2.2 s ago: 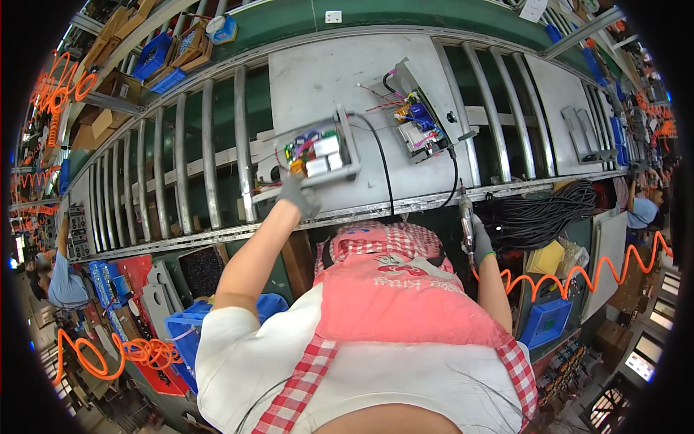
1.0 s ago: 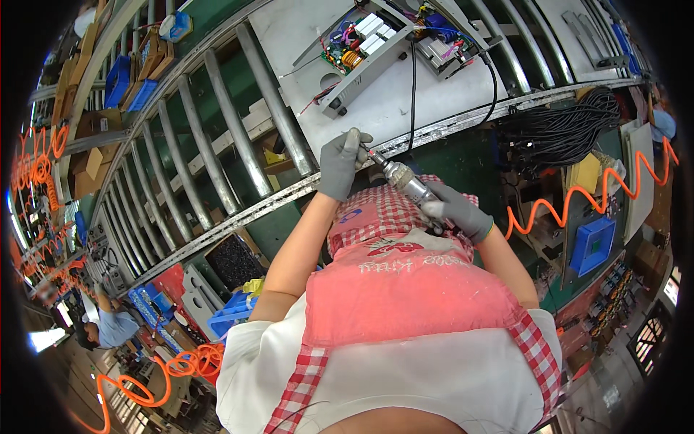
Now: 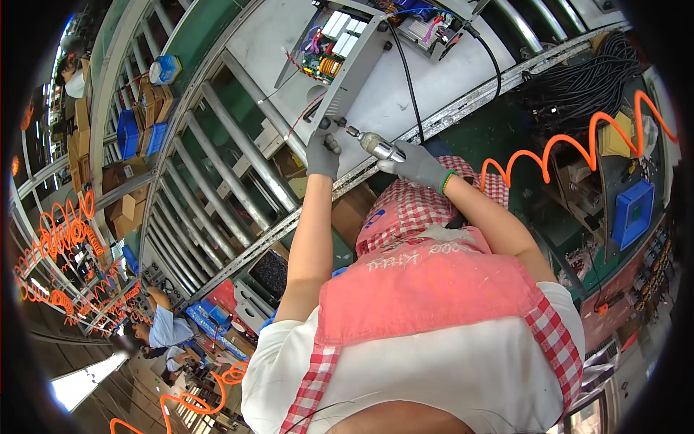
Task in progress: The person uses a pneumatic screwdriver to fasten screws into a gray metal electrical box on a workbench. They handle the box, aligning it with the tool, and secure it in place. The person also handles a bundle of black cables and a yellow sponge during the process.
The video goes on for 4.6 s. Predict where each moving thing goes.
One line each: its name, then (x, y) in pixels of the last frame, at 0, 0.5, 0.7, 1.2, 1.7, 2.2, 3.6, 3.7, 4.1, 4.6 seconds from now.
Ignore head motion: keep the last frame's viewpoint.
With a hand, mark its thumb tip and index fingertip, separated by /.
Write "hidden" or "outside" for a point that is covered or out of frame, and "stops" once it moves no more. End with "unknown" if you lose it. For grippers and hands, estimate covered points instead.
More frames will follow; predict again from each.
silver pneumatic screwdriver: (386, 151) (384, 147) (378, 148) (403, 146) (408, 144) (406, 145) (392, 106) (391, 105) (389, 104) (405, 114)
gray metal chassis with circuit boards: (338, 60) (338, 54) (333, 54) (314, 55) (314, 55) (314, 55) (330, 46) (331, 45) (336, 41) (336, 37)
left hand: (323, 128)/(325, 130) (326, 123)/(332, 128) (311, 122)/(314, 123) (333, 107)/(345, 110) (338, 105)/(346, 105) (341, 107)/(350, 109) (317, 23)/(310, 27) (317, 23)/(311, 28) (320, 22)/(314, 29) (318, 37)/(306, 35)
right hand: (380, 165)/(392, 160) (383, 160)/(392, 159) (377, 166)/(391, 157) (403, 168)/(414, 152) (407, 169)/(417, 150) (408, 168)/(415, 154) (385, 121)/(397, 119) (384, 121)/(397, 120) (383, 116)/(393, 118) (404, 128)/(408, 126)

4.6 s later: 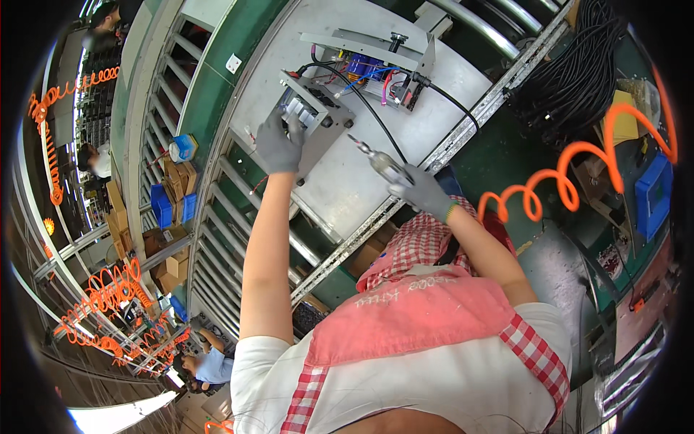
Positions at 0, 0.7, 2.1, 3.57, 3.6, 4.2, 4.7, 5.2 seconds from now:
silver pneumatic screwdriver: (391, 170) (417, 174) (442, 223) (418, 218) (417, 216) (416, 198) stops
gray metal chassis with circuit boards: (308, 117) (250, 141) stops
gray metal chassis with circuit boards: (376, 68) (376, 68) (376, 68) (376, 68) (376, 68) (392, 98) stops
left hand: (295, 119)/(285, 117) (324, 107)/(317, 107) (385, 167)/(399, 171) (369, 175)/(381, 183) (371, 174)/(381, 182) (359, 155)/(362, 157) (363, 155)/(365, 162) (354, 161)/(356, 166)
right hand: (391, 186)/(399, 180) (422, 192)/(429, 186) (442, 245)/(453, 236) (415, 239)/(428, 230) (414, 237)/(427, 228) (409, 219)/(422, 209) stops

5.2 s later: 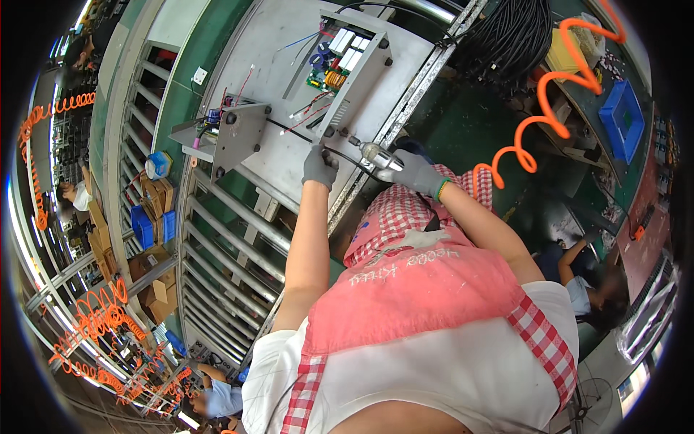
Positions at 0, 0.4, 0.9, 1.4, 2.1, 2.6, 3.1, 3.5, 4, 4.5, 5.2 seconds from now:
silver pneumatic screwdriver: (383, 158) (411, 168) (437, 118) (445, 67) (435, 69) (461, 58) (427, 95) (432, 78) hidden hidden hidden
gray metal chassis with circuit boards: (343, 72) (343, 72) (343, 72) (350, 53) (347, 48) (347, 46) (274, 59) (276, 104) stops
gray front panel with orange knob: hidden hidden hidden hidden hidden hidden hidden hidden (368, 371) (369, 396) (293, 322)
left hand: (322, 141)/(325, 146) (346, 138)/(358, 135) (369, 108)/(384, 112) (364, 48)/(363, 63) (341, 38)/(335, 40) (351, 53)/(334, 57) (322, 55)/(313, 48) (414, 70)/(409, 69) (344, 370)/(355, 372) (368, 390)/(380, 389) (345, 375)/(348, 375)
right hand: (383, 177)/(394, 166) (416, 190)/(426, 177) (437, 155)/(444, 147) (438, 107)/(445, 101) (427, 107)/(427, 104) (457, 92)/(455, 84) (454, 94)/(440, 84) (440, 90)/(442, 77) (424, 87)/(423, 74) (324, 311)/(322, 303) (303, 317)/(269, 311)

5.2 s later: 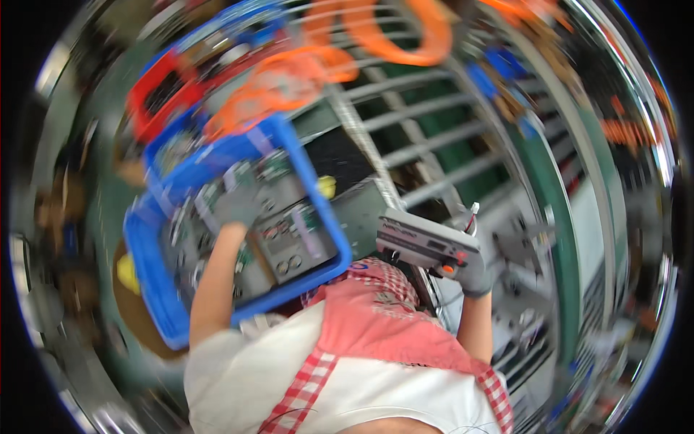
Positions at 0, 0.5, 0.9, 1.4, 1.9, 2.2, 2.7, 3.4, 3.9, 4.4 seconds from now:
gray front panel with orange knob: (427, 245) (533, 321) (519, 309) (534, 313) stops
gray front panel with orange knob: (241, 206) (315, 233) (401, 260) (509, 290) (558, 244) (533, 234) (536, 235) (537, 231) (540, 238) (540, 238)
left hand: (265, 190)/(251, 182) (249, 172)/(228, 154) (327, 193)/(309, 178) (509, 289)/(503, 266) (547, 233)/(542, 225) (530, 227)/(525, 216) (535, 223)/(530, 222) (531, 214)/(527, 214) (464, 181)/(466, 184) (487, 245)/(484, 246)
right hand: (436, 270)/(449, 231) (544, 338)/(548, 326) (535, 318)/(536, 311) (527, 330)/(539, 310) (564, 262)/(569, 247) (540, 239)/(551, 241) (542, 239)/(551, 246) (548, 242)/(556, 249) (432, 354)/(433, 358) (444, 363)/(444, 362)

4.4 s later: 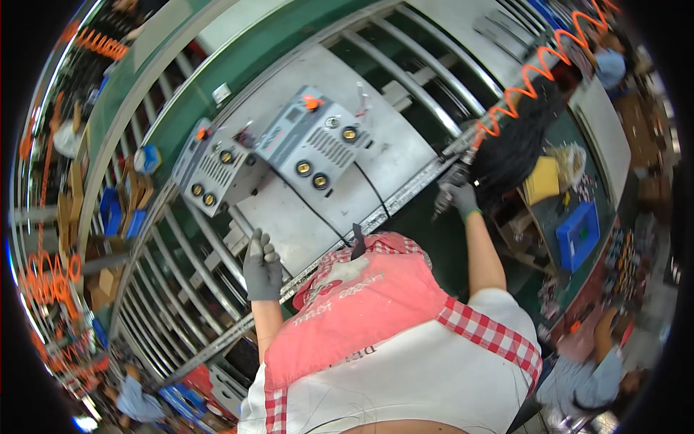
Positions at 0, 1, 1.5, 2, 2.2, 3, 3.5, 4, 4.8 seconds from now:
silver pneumatic screwdriver: (452, 184) (137, 264) (137, 228) (139, 194) (131, 201) (160, 236) (244, 241) (283, 155) (270, 142)
gray metal chassis with circuit boards: (241, 182) (241, 182) (241, 182) (229, 176) (235, 174) (262, 167) stops
left hand: (251, 241)/(258, 231) (202, 208)/(217, 204) (208, 194)/(224, 196) (219, 180)/(218, 178) (223, 176)/(222, 172) (217, 206)/(223, 194) (279, 182)/(296, 175) (312, 160)/(304, 157) (319, 150)/(323, 143)
right hand: (444, 187)/(443, 183) (188, 228)/(152, 183) (169, 203)/(150, 168) (165, 170)/(156, 144) (161, 178)/(153, 156) (192, 206)/(152, 152) (340, 206)/(314, 134) (327, 127)/(314, 92) (300, 123)/(297, 108)

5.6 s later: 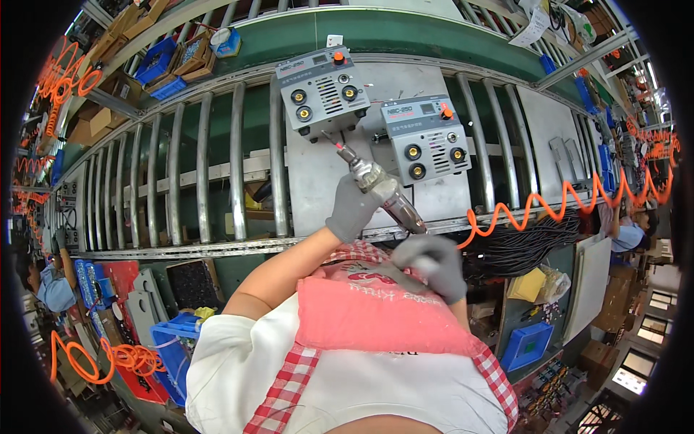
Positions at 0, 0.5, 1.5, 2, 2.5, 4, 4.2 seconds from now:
silver pneumatic screwdriver: (390, 197) (354, 224) (332, 216) (332, 195) (329, 190) (350, 214) (358, 195)
gray metal chassis with circuit boards: (330, 125) (330, 125) (330, 125) (326, 128) (331, 124) (347, 120) (347, 120)
left hand: (392, 184)/(391, 187) (306, 172)/(315, 166) (293, 152)/(306, 166) (282, 103)/(297, 101) (288, 99)/(306, 93) (328, 152)/(334, 168) (342, 122)/(329, 131)
right hand: (412, 267)/(405, 246) (362, 236)/(353, 237) (331, 226)/(330, 234) (323, 208)/(328, 209) (319, 201)/(326, 202) (342, 227)/(346, 228) (348, 207)/(351, 208)

